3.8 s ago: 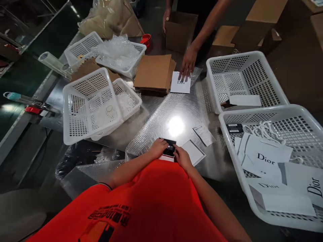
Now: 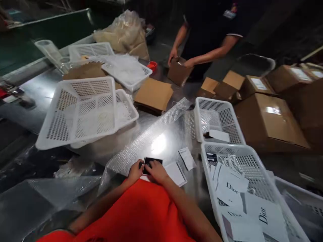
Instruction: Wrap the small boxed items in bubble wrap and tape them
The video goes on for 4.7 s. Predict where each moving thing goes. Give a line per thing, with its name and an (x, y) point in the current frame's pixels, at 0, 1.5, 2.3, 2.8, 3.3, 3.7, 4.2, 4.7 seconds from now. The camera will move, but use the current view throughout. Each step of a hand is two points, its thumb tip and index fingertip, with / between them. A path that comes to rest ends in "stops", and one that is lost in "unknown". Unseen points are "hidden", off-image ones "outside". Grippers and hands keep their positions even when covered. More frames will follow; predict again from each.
small box base with black lining: (152, 166) (154, 171) (154, 186) (153, 188) (152, 188) (152, 186) stops
small black labelled cosmetic item: hidden (178, 170) (156, 182) (153, 184) (152, 186) (152, 185) (157, 186) (156, 185)
right hand: (148, 174)/(145, 166) (177, 173)/(184, 160) (163, 189)/(156, 183) (163, 190)/(155, 185) (162, 191)/(154, 186) (161, 190)/(153, 184) (170, 185)/(167, 172) (167, 183)/(166, 172)

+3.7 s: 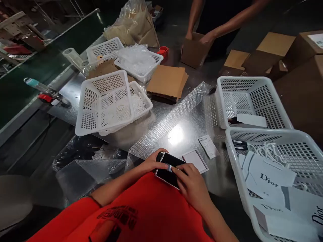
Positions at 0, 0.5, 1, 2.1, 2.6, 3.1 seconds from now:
small box base with black lining: (170, 169) (173, 170) (172, 170) (179, 145) (182, 130) (188, 88)
small black labelled cosmetic item: (170, 168) (175, 170) (173, 168) (179, 144) (183, 128) (187, 85)
left hand: (169, 168)/(167, 155) (169, 166)/(167, 154) (168, 164)/(165, 153) (175, 142)/(170, 136) (179, 127)/(172, 123) (177, 95)/(175, 97)
right hand: (179, 174)/(171, 168) (188, 170)/(186, 159) (185, 168)/(183, 158) (187, 139)/(186, 138) (197, 130)/(195, 131) unknown

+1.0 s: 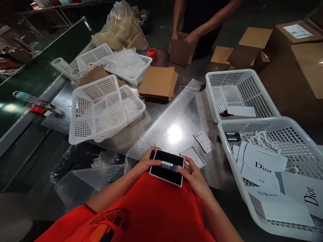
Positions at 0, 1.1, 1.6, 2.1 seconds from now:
small box base with black lining: (167, 167) (173, 143) (175, 127) (176, 86)
small black labelled cosmetic item: (168, 166) (173, 142) (176, 126) (175, 83)
left hand: (163, 162)/(160, 152) (169, 140)/(164, 135) (171, 126)/(165, 121) (166, 94)/(165, 97)
right hand: (179, 164)/(178, 155) (180, 136)/(180, 135) (188, 126)/(188, 127) unknown

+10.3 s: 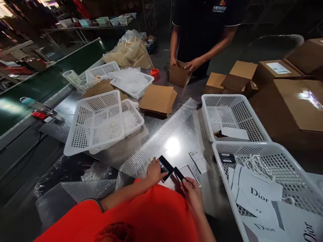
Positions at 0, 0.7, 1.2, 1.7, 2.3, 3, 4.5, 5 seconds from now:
left hand: (163, 172)/(159, 162) (152, 167)/(154, 163) (156, 169)/(160, 161) (155, 168)/(160, 162) (156, 169)/(159, 160) (151, 168)/(155, 161) (157, 166)/(156, 163) (158, 163)/(162, 160)

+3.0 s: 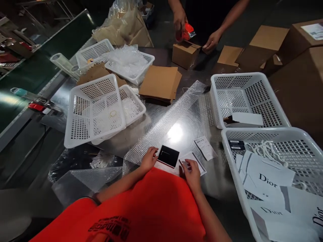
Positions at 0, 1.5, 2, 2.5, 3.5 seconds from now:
white square Dior box lid: (194, 164) (194, 164) (194, 164) (189, 164) (175, 164)
left hand: (156, 157)/(160, 150) (162, 154)/(160, 151) (162, 151)/(166, 148) (159, 153)/(161, 148) (175, 160)/(175, 158)
right hand: (183, 163)/(183, 160) (174, 155)/(172, 152) (176, 156)/(172, 152) (188, 168)/(195, 159) (177, 171)/(176, 155)

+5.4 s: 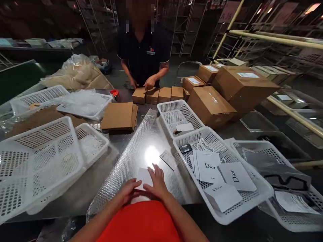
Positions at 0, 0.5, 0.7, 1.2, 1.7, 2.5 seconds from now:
small box base with black lining: (144, 186) (149, 167) (149, 166) (149, 163) hidden hidden
white square Dior box lid: (144, 178) (148, 160) (148, 159) (147, 155) stops
white rectangular Dior box: (224, 196) (224, 196) (220, 195) (215, 180) (149, 188) (142, 192)
left hand: (143, 179)/(142, 179) (145, 161)/(145, 162) unknown
right hand: (144, 184)/(148, 167) (204, 172)/(210, 165) (226, 185)/(237, 188) (220, 177)/(227, 172) (145, 178)/(150, 163) (150, 194)/(152, 159)

